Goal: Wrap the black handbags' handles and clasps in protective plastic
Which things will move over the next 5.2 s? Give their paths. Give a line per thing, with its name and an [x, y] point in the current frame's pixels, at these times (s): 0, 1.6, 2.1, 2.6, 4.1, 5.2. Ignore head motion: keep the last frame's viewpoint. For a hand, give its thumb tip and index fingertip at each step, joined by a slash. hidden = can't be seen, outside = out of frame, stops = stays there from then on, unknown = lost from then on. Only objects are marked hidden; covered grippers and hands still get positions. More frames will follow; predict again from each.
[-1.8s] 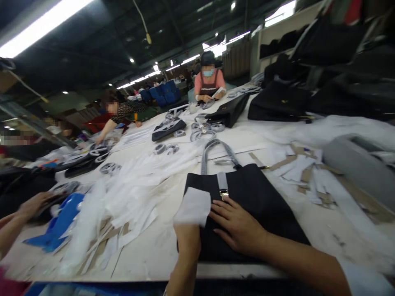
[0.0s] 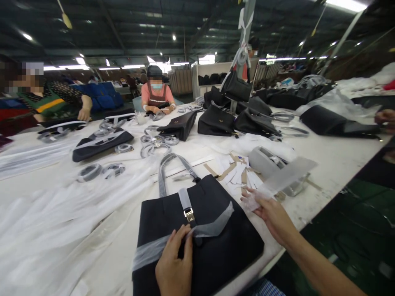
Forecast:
long translucent plastic strip: [194, 232] [187, 242] [190, 232] [194, 229] [193, 243] [188, 233]
left hand: [190, 236]/[188, 228] [172, 230]/[172, 222] [185, 236]/[188, 232] [198, 226]/[199, 222] [229, 239]/[232, 234] [228, 216]/[229, 218]
right hand: [253, 192]/[246, 188] [195, 237]/[186, 227] [183, 232]/[182, 231] [184, 228]/[180, 222] [178, 238]/[175, 239] [172, 243]/[172, 238]

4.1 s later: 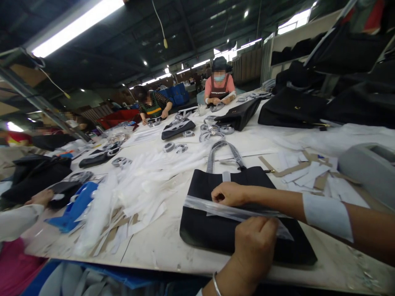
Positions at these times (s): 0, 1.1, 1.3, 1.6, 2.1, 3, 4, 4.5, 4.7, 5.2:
long translucent plastic strip: [233, 214] [230, 206] [232, 205] [229, 205] [227, 204] [230, 205] [226, 205] stops
left hand: [272, 226]/[278, 225] [278, 211]/[280, 212] [283, 216]/[285, 215] [288, 227]/[288, 212] [255, 222]/[266, 214] [246, 227]/[255, 211] [245, 225]/[256, 212] [244, 224]/[255, 212] stops
right hand: [221, 206]/[218, 206] [215, 207]/[216, 204] [211, 198]/[217, 201] [233, 201]/[228, 195] [244, 208]/[238, 207] [282, 202]/[289, 208] outside outside outside outside

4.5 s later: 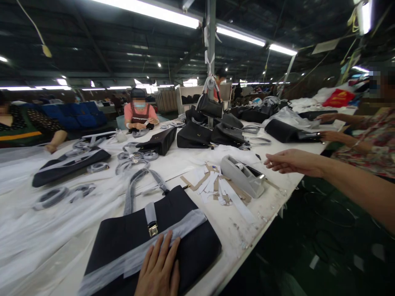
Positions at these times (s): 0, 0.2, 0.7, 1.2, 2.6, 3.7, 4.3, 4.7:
long translucent plastic strip: [150, 249] [150, 249] [150, 250] [151, 249] [168, 239] [157, 245] [167, 239] [157, 245]
piece of clear adhesive tape: [259, 163] [270, 180] [272, 184] [209, 221] [204, 215] [195, 217] hidden hidden
left hand: [172, 260]/[180, 238] [171, 261]/[179, 238] [171, 261]/[179, 239] [173, 264]/[180, 238] [183, 258]/[182, 237] [171, 263]/[178, 237] [184, 260]/[180, 239] [179, 264]/[180, 239]
right hand: [264, 157]/[264, 165] [274, 176]/[273, 182] [275, 185]/[275, 189] [209, 221]/[214, 222] [204, 214]/[210, 218] [206, 213]/[202, 214] unknown

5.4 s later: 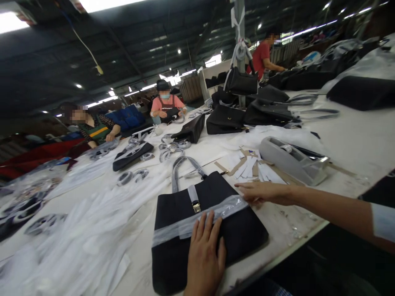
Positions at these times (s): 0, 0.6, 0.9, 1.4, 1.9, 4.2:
long translucent plastic strip: [201, 220] [195, 224] [194, 224] [198, 222] [199, 220] [209, 219]
right hand: [239, 195]/[232, 188] [260, 192]/[250, 182] [304, 151]/[310, 156] [295, 156]/[292, 146] [243, 220]/[230, 204] [215, 272]/[200, 262]

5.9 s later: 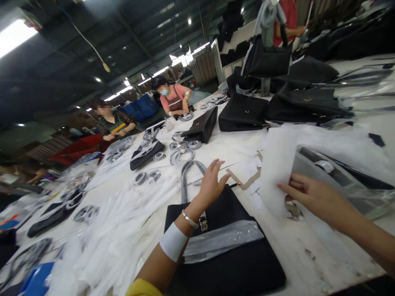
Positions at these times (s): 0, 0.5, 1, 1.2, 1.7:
black handbag with gold clasp and wrapped handles: [219, 247] [219, 247] [207, 239] [212, 240] [212, 246]
white foam sheet: [277, 169] [258, 166] [242, 165] [257, 167] [239, 185]

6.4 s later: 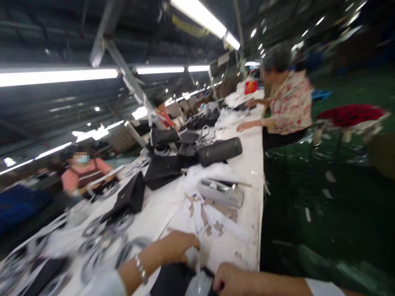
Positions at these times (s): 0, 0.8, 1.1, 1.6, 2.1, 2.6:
black handbag with gold clasp and wrapped handles: [182, 281] outside outside outside outside outside
white foam sheet: [196, 257] [196, 289] [198, 285] [182, 265] [182, 265] [177, 260]
left hand: [197, 257]/[201, 246] [193, 291]/[194, 285] [195, 289]/[195, 282] [163, 265]/[163, 262] [165, 259]/[163, 265] [158, 259]/[157, 264]
right hand: [214, 280]/[217, 281] outside outside outside outside [183, 273]/[189, 273]

